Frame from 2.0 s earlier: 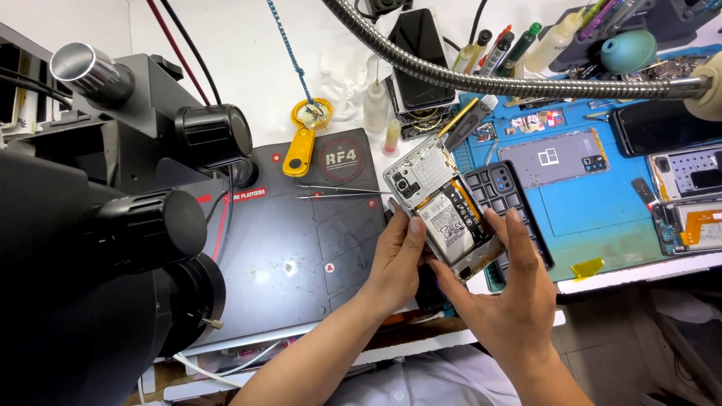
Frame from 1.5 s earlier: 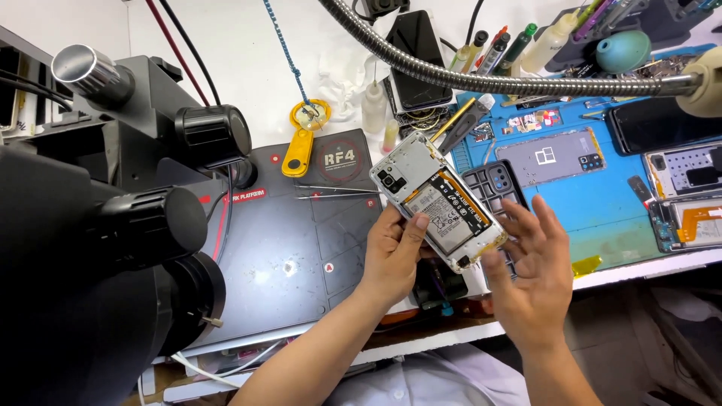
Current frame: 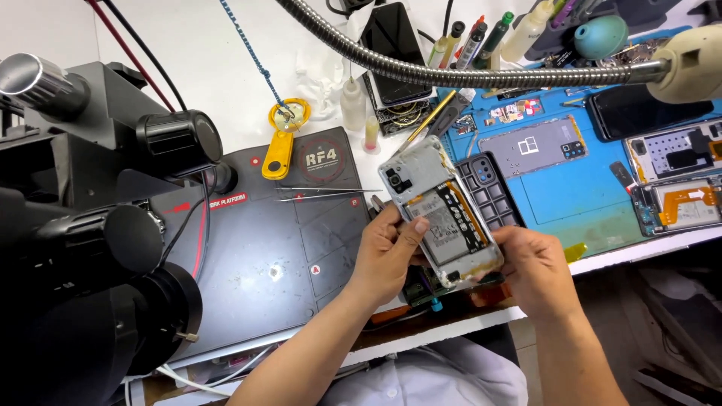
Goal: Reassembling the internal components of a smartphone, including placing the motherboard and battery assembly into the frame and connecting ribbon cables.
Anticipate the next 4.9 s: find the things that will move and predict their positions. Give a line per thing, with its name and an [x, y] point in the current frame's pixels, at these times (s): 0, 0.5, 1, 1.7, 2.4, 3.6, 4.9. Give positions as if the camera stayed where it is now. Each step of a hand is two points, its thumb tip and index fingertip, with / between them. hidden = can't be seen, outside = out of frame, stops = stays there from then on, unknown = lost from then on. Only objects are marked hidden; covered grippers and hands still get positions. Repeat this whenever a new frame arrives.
opened smartphone with exposed battery: [441, 212] [474, 257] [463, 283] [457, 242] [428, 224] [382, 208] [384, 205]
left hand: [420, 217]/[425, 205] [462, 254]/[472, 246] [423, 216]/[446, 239] [423, 209]/[438, 237] [393, 202]/[419, 205] [374, 211]/[386, 203] [383, 207]/[384, 183]
right hand: [513, 228]/[480, 245] [493, 184]/[480, 214] [476, 214]/[463, 241] [503, 204]/[478, 219] [462, 254]/[452, 236] [393, 225]/[407, 214] [368, 204]/[388, 162]

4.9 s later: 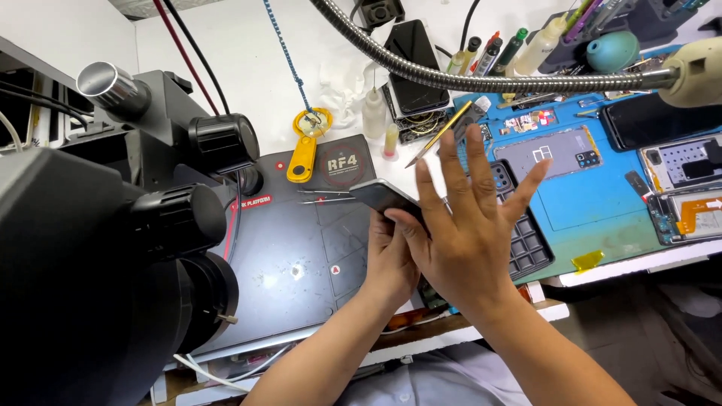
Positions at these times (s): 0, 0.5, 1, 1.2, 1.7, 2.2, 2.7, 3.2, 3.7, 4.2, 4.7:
opened smartphone with exposed battery: [404, 208] [406, 210] [403, 211] [404, 209] [410, 218] [399, 212] [399, 229] [414, 231] [410, 237] [430, 229] [433, 230]
small SIM card tray: [541, 153] [541, 153] [541, 153] [541, 153] [541, 153] [541, 153] [541, 153] [541, 153] [547, 151] [505, 160] [474, 184]
left hand: [401, 210]/[403, 188] [386, 205]/[391, 178] [390, 207]/[395, 182] [392, 209]/[396, 184] [385, 209]/[378, 171] [396, 207]/[409, 189] [425, 231]/[420, 236] [419, 233]/[431, 231] [413, 236]/[422, 231] [461, 238]/[456, 219] [461, 243]/[456, 211]
right hand: [390, 205]/[410, 165] [429, 229]/[442, 223] [403, 212]/[418, 206] [405, 213]/[423, 201] [430, 243]/[438, 218] [460, 254]/[461, 220] [441, 261]/[454, 291] [557, 152]/[568, 157] [538, 154]/[558, 157] [502, 166]/[513, 152] [471, 188]/[477, 176]

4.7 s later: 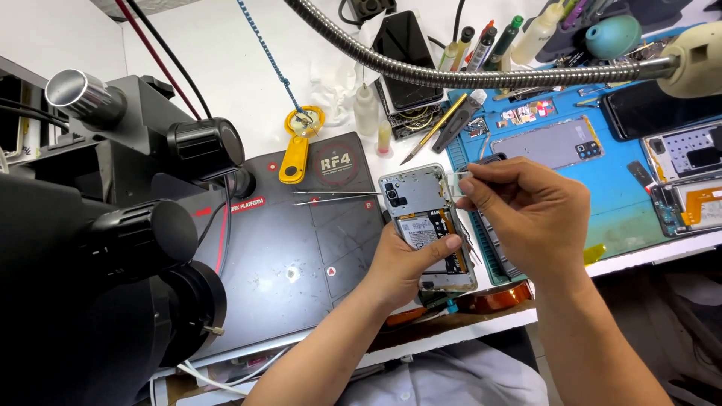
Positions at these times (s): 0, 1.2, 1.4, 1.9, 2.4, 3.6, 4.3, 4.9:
opened smartphone with exposed battery: [428, 228] [417, 238] [418, 238] [420, 237] [415, 233] [426, 240] [423, 239] [429, 214]
small SIM card tray: [459, 185] [446, 196] [447, 195] [449, 197] [472, 187] [457, 203] hidden hidden
left hand: [456, 240]/[451, 208] [448, 247]/[443, 215] [453, 247]/[448, 219] [458, 244]/[449, 218] [452, 241]/[443, 223] [465, 250]/[454, 227] [457, 247]/[446, 232] [426, 208]/[454, 191]
right hand: [463, 186]/[469, 173] [458, 212]/[473, 199] [457, 212]/[469, 199] [459, 211]/[466, 202] [480, 200]/[500, 177] [454, 208]/[462, 203] [445, 243]/[449, 212] [454, 300]/[488, 243]

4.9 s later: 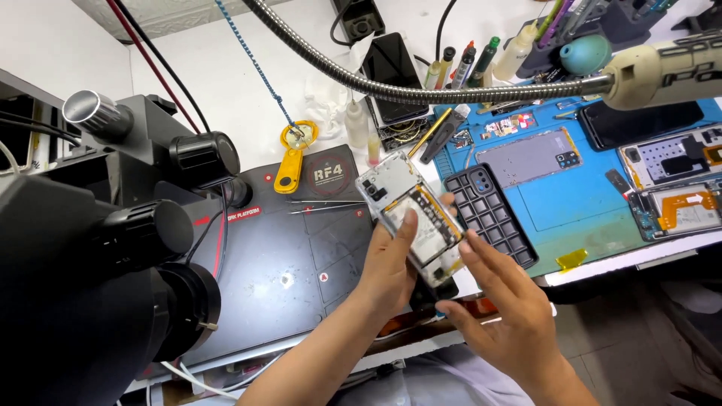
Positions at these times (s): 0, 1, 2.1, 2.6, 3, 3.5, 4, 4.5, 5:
opened smartphone with exposed battery: [414, 219] [456, 175] [401, 164] [405, 166] [410, 168] [422, 173] stops
black quilted phone case: [492, 218] [492, 218] [486, 220] [499, 230] [527, 229] [523, 228] stops
left hand: [410, 213]/[438, 197] [462, 185]/[451, 166] [350, 141]/[430, 117] [359, 140]/[433, 120] [365, 139]/[438, 120] [378, 143]/[453, 126] [379, 143]/[454, 127] [366, 141]/[449, 121] [367, 142]/[455, 122]
right hand: [439, 301]/[468, 245] [476, 194]/[491, 188] [517, 232]/[519, 211] [543, 229]/[539, 204] [570, 216]/[558, 200] [548, 216]/[549, 214] [555, 219]/[543, 218] [550, 218]/[546, 217] [552, 218]/[549, 216]

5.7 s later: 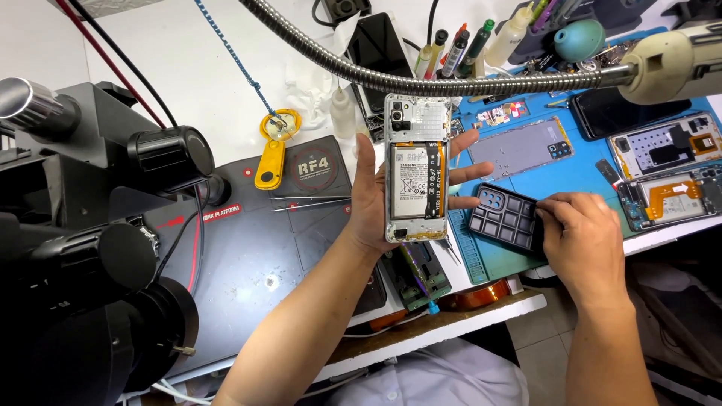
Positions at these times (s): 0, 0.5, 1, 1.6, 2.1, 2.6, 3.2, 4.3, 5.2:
opened smartphone with exposed battery: [416, 168] [433, 181] [456, 217] [396, 163] [413, 170] [417, 168] [449, 185] stops
precision screwdriver: [448, 246] [448, 246] [448, 246] [448, 246] [494, 238] [561, 181] [595, 195] [589, 198] [605, 169]
left hand: [359, 137]/[455, 117] [404, 160]/[480, 144] [454, 216]/[482, 191] [382, 145]/[438, 114] [395, 150]/[456, 125] [399, 142]/[442, 121] [438, 157]/[443, 141] [441, 158]/[413, 123] [448, 169]/[448, 145]
right hand: [545, 210]/[543, 208] [540, 203]/[535, 197] [475, 184]/[481, 191] [640, 158]/[610, 130] [473, 233]/[480, 228] [540, 202]/[604, 150] [574, 204]/[605, 176] [587, 205]/[587, 191] [611, 197]/[585, 176]

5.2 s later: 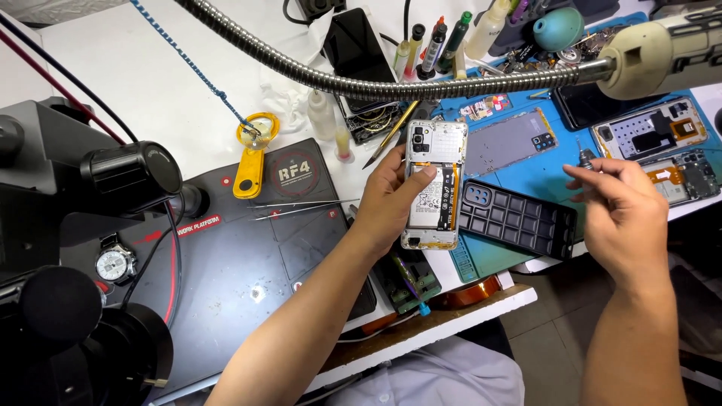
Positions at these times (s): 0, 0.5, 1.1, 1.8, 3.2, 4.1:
opened smartphone with exposed battery: [434, 185] [435, 192] [436, 199] [428, 187] [439, 190] [447, 197]
precision screwdriver: [590, 166] [570, 178] [599, 169] [560, 158] [522, 184] [491, 190]
left hand: [432, 170]/[432, 143] [435, 171]/[431, 154] [439, 175]/[438, 155] [427, 164]/[424, 143] [453, 184]/[453, 181] [468, 204]/[444, 126]
right hand: [598, 190]/[571, 169] [577, 187]/[585, 158] [618, 166]/[618, 153] [553, 148]/[568, 137] [525, 172]/[555, 169] [478, 189]/[519, 175]

